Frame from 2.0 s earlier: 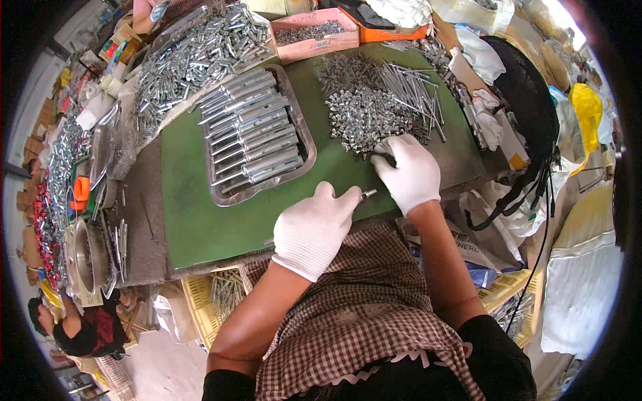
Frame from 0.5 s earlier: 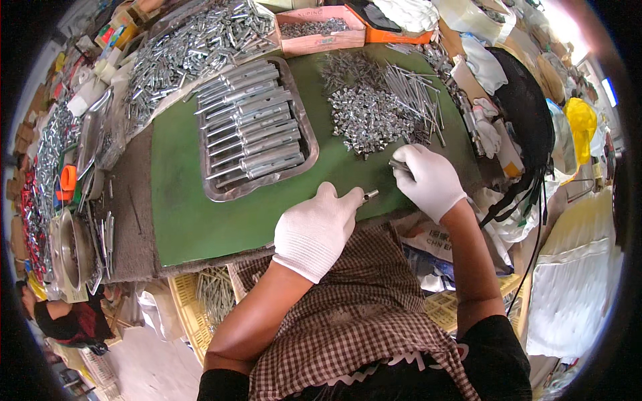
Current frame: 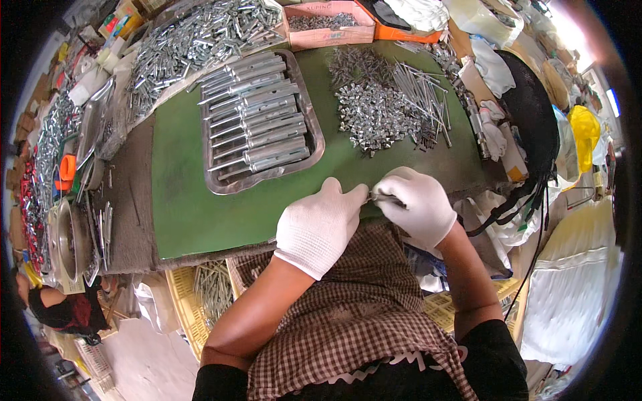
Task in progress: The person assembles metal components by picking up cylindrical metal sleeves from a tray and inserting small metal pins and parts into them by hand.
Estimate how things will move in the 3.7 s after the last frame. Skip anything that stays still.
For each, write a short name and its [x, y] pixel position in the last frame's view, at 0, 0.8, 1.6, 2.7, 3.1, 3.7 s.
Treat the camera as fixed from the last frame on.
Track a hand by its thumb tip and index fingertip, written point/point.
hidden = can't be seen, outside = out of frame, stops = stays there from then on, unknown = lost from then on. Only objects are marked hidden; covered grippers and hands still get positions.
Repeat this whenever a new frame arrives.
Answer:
metal sleeve with rod: [365, 198] [374, 193] [290, 243] hidden hidden hidden
metal sleeve with rod: hidden hidden hidden [306, 172] [340, 197] [347, 196]
short metal punch tool: [389, 199] [420, 157] [421, 166] [392, 179] [382, 183] [391, 185]
left hand: [352, 207]/[356, 193] [352, 210]/[364, 189] [284, 257]/[276, 235] [303, 191]/[298, 167] [330, 210]/[333, 184] [333, 207]/[348, 181]
right hand: [383, 202]/[382, 195] [416, 149]/[391, 154] [437, 149]/[410, 170] [374, 176]/[350, 172] [370, 185]/[358, 189] [370, 193]/[370, 187]

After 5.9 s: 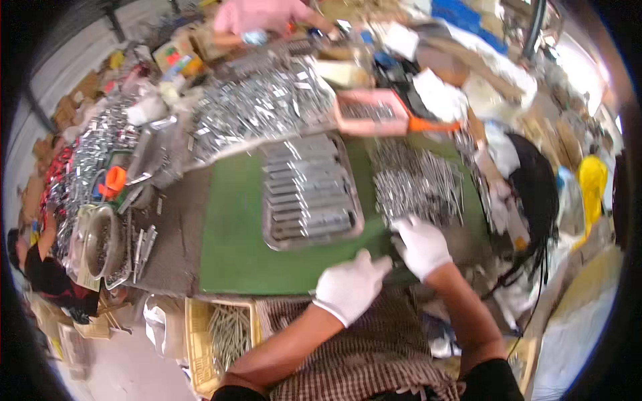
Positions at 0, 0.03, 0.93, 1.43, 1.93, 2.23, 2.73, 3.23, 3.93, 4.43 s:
metal sleeve with rod: hidden hidden [393, 261] [390, 271] [395, 266] [397, 263] [379, 270] [361, 277] hidden hidden
metal sleeve with rod: hidden hidden hidden hidden hidden hidden hidden hidden [329, 176] [384, 247]
short metal punch tool: hidden hidden hidden [408, 276] [412, 267] [435, 236] [437, 238] [439, 241] [404, 259] hidden
left hand: [376, 274]/[382, 267] [376, 275]/[383, 268] [375, 270]/[378, 267] [376, 278]/[382, 266] [374, 278]/[387, 260] [377, 277]/[388, 261] [376, 278]/[384, 265] [350, 288]/[349, 265] [323, 183]/[318, 172] [368, 257]/[374, 240]
right hand: [397, 240]/[397, 230] [398, 241]/[398, 230] [407, 252]/[409, 247] [400, 273]/[400, 265] [399, 271]/[407, 266] [440, 223]/[422, 240] [443, 226]/[425, 259] [454, 225]/[435, 253] [406, 237]/[390, 234] [408, 241]/[392, 237]

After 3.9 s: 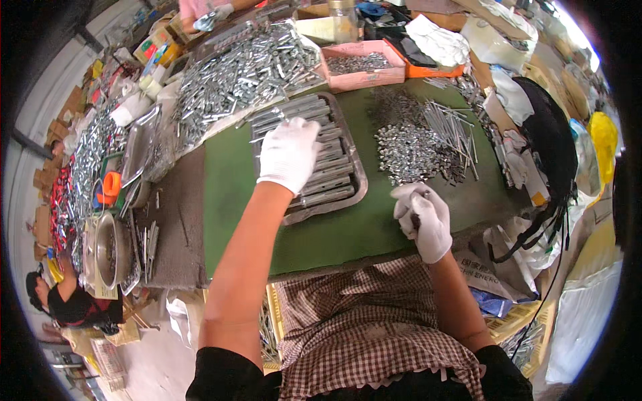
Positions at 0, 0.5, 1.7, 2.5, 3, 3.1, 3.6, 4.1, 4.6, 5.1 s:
metal sleeve with rod: [323, 136] [391, 208] [398, 227] [397, 227] [398, 225] [398, 225] [394, 231] [402, 225] [312, 264] hidden
short metal punch tool: [415, 221] hidden hidden [429, 222] [430, 196] [427, 204] [414, 232] [432, 201] [428, 205] [423, 209]
left hand: [317, 145]/[311, 134] [375, 221]/[380, 201] [378, 238]/[387, 227] [379, 239]/[385, 227] [380, 238]/[385, 227] [381, 239]/[387, 228] [383, 240]/[387, 226] [384, 241]/[391, 224] [387, 235]/[382, 227] [248, 313]/[240, 298]
right hand: [415, 195]/[396, 193] [417, 199]/[399, 196] [424, 169]/[422, 163] [412, 219]/[414, 214] [428, 198]/[427, 189] [428, 206]/[427, 198] [406, 232]/[408, 226] [411, 210]/[413, 207] [442, 186]/[422, 225] [432, 183]/[420, 203]

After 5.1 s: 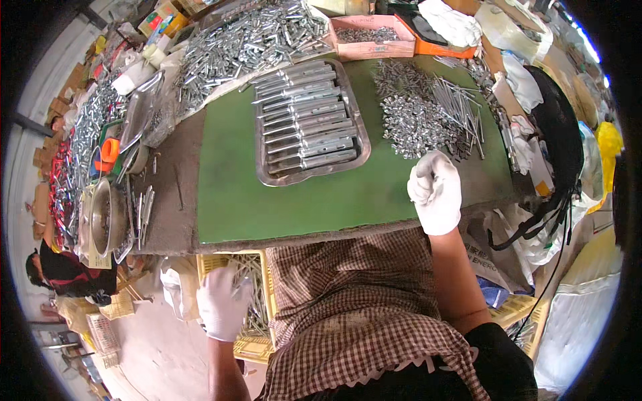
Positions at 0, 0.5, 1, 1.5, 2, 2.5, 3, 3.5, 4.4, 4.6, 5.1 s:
metal sleeve with rod: hidden [328, 120] [327, 105] [329, 103] [332, 103] [330, 103] [376, 122] [415, 170] [415, 184] [407, 178] [438, 171]
short metal punch tool: [428, 181] [423, 184] hidden hidden hidden hidden [413, 121] [442, 201] hidden hidden hidden
left hand: [241, 278]/[234, 262] [307, 127]/[307, 115] [307, 113]/[307, 107] [306, 112]/[310, 109] [310, 114]/[315, 105] [313, 114]/[314, 99] [358, 134]/[369, 112] [394, 182]/[398, 165] [392, 187]/[390, 178] [388, 188]/[386, 171] [433, 181]/[432, 177]
right hand: [438, 156]/[425, 175] [429, 156]/[406, 152] [358, 109]/[359, 108] [347, 109]/[357, 100] [349, 112]/[354, 101] [341, 106]/[342, 95] [390, 127]/[389, 115] [443, 163]/[422, 157] [428, 169]/[411, 168] [422, 174]/[406, 167] [455, 163]/[448, 161]

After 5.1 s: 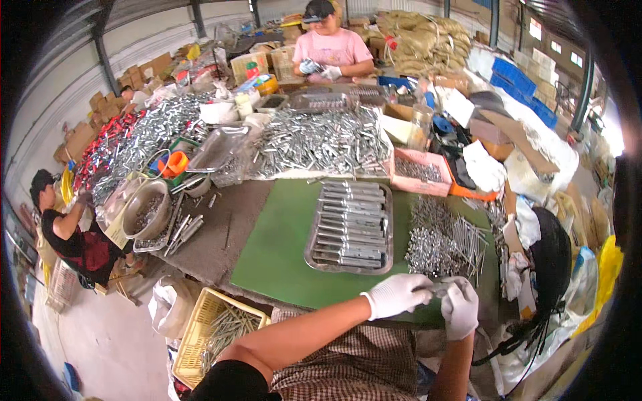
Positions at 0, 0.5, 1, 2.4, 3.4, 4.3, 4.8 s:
metal sleeve with rod: [437, 289] [447, 282] [447, 280] [438, 256] [425, 298] [410, 295] [404, 295]
hollow metal tube: hidden hidden hidden hidden [422, 301] [402, 302] [395, 298]
short metal punch tool: hidden hidden hidden hidden [457, 294] [434, 311] [434, 306]
left hand: [430, 295]/[431, 293] [442, 287]/[442, 293] [445, 283]/[444, 290] [445, 263]/[435, 258] [409, 300]/[407, 292] [390, 298]/[402, 292] [391, 298]/[395, 291]
right hand: [452, 284]/[447, 282] [458, 276]/[453, 275] [457, 274]/[455, 272] [478, 253]/[462, 254] [445, 293]/[448, 289] [434, 307]/[433, 299] [434, 304]/[434, 300]

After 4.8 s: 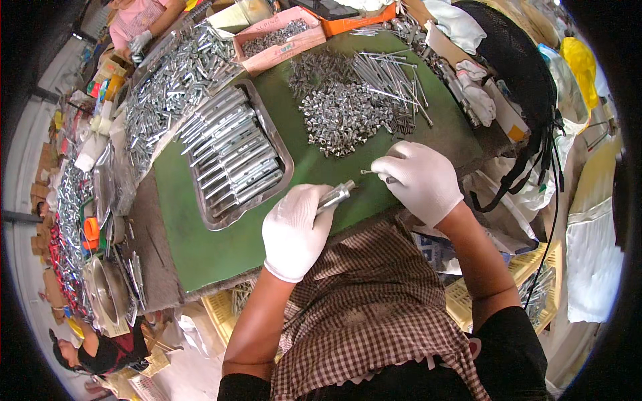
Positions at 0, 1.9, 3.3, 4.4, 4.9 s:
metal sleeve with rod: [341, 189] [356, 195] [386, 182] [382, 175] [331, 202]
hollow metal tube: [332, 200] [359, 213] hidden hidden hidden
thin metal pin: [368, 171] [371, 186] hidden hidden hidden
left hand: [328, 203]/[326, 193] [340, 221]/[344, 203] [364, 199]/[360, 193] [362, 193]/[357, 188] [340, 222]/[331, 194]
right hand: [389, 177]/[385, 173] [368, 164]/[369, 155] [394, 169]/[395, 166] [384, 175]/[389, 161] [396, 159]/[395, 146]

